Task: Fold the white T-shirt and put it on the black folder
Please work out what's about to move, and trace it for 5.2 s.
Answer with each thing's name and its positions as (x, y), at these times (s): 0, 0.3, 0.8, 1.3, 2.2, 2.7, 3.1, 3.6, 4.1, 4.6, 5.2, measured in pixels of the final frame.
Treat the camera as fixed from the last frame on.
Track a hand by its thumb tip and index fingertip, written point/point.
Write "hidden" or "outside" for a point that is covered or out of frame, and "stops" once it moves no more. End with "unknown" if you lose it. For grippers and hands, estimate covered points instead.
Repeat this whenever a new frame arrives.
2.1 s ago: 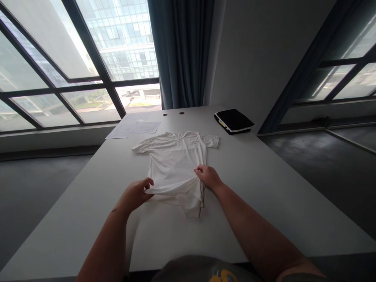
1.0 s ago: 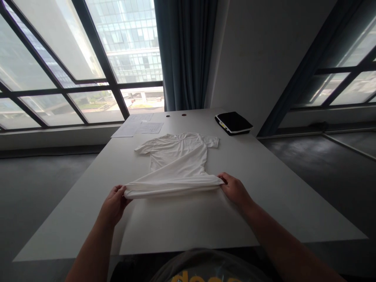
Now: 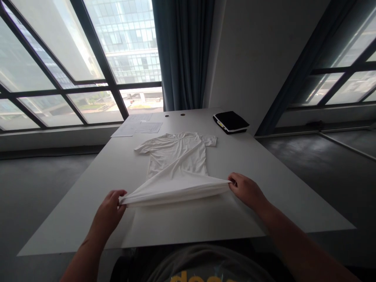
white T-shirt: (177, 168) (181, 172) (182, 178) (182, 179) (182, 166) (182, 166) (181, 169) (180, 174) stops
left hand: (122, 203)/(125, 195) (125, 214)/(135, 210) (136, 227)/(138, 222) (165, 168)/(164, 164) (166, 148)/(164, 145) (164, 180)/(167, 172) (158, 204)/(163, 191) (156, 213)/(160, 197) (149, 224)/(153, 205) (137, 219)/(139, 212) (136, 211)/(135, 212)
right hand: (232, 184)/(229, 185) (245, 204)/(242, 203) (237, 217)/(238, 217) (199, 168)/(197, 161) (195, 152)/(196, 147) (202, 175)/(197, 169) (209, 204)/(200, 192) (213, 215)/(203, 198) (216, 222)/(206, 200) (231, 214)/(226, 203) (236, 207)/(232, 200)

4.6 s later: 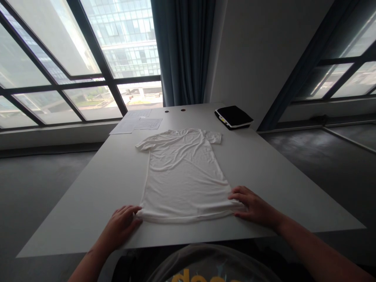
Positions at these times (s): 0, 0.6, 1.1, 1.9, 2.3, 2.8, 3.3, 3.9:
left hand: (138, 218)/(140, 211) (136, 211)/(135, 212) (138, 213)/(135, 218) (167, 170)/(164, 162) (167, 174)/(165, 165) (172, 144)/(167, 140) (171, 138)/(166, 134) (172, 138)/(167, 134)
right hand: (234, 213)/(229, 201) (240, 206)/(236, 198) (239, 207)/(242, 211) unknown

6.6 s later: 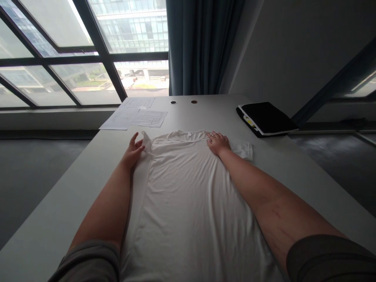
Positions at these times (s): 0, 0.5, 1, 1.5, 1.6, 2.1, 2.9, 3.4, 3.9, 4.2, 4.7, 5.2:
left hand: (145, 146)/(138, 133) (141, 152)/(142, 145) (143, 150)/(142, 146) (147, 147)/(146, 142) (148, 147)/(146, 142) (140, 148)/(132, 143) (138, 148)/(138, 144) (144, 160)/(143, 151) (144, 157)/(143, 148) (144, 157)/(146, 149) (141, 153)/(142, 147) (141, 150)/(143, 151)
right hand: (208, 140)/(208, 134) (209, 140)/(209, 135) (209, 140)/(208, 134) (208, 140)/(208, 133) (206, 140)/(208, 133) (206, 140)/(208, 133) (208, 140)/(209, 134) (209, 140)/(210, 134) (180, 135)/(178, 132) (176, 133)/(176, 133) (177, 133)/(177, 131) (174, 136)/(175, 133)

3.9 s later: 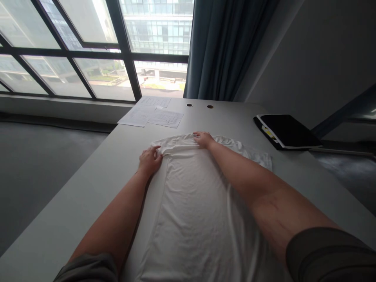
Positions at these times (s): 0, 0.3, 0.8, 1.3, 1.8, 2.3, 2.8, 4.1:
left hand: (160, 155)/(160, 147) (161, 156)/(162, 148) (159, 152)/(160, 146) (159, 148)/(160, 150) (160, 153)/(160, 153) (162, 155)/(165, 153) (158, 153)/(152, 146) (161, 153)/(155, 145)
right hand: (196, 138)/(194, 135) (192, 135)/(191, 136) (193, 135)/(192, 134) (190, 138)/(190, 136) (190, 138)/(190, 136) (190, 138)/(190, 136) (185, 139)/(184, 136) (182, 140)/(183, 133)

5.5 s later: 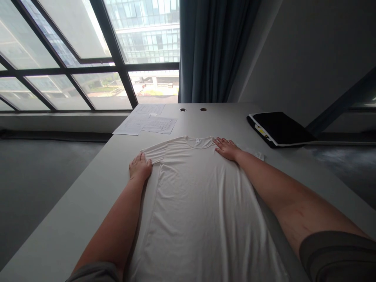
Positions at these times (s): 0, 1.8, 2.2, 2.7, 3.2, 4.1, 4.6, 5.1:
left hand: (148, 159)/(143, 154) (147, 154)/(141, 151) (147, 152)/(145, 152) (150, 142)/(150, 141) (171, 154)/(174, 153) (163, 164)/(165, 162) stops

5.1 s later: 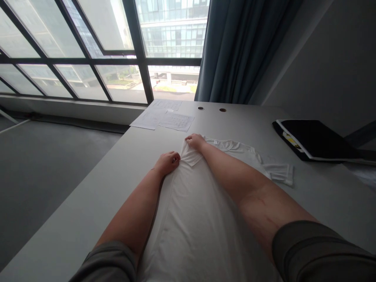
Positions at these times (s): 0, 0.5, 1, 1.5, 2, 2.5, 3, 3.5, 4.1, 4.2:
left hand: (177, 161)/(180, 161) (176, 162)/(178, 162) (180, 160)/(182, 159) (177, 161)/(179, 161) (178, 160)/(182, 158) (176, 161)/(179, 160) (173, 154)/(176, 153) (195, 145)/(190, 138) (194, 144)/(187, 136) (194, 143)/(186, 136)
right hand: (188, 141)/(186, 140) (186, 139)/(184, 138) (186, 137)/(183, 134) (184, 137)/(184, 136) (186, 158)/(185, 155) (188, 163)/(187, 165) (230, 178)/(223, 171) (275, 171)/(272, 167) (279, 170)/(279, 164) (280, 170)/(279, 165)

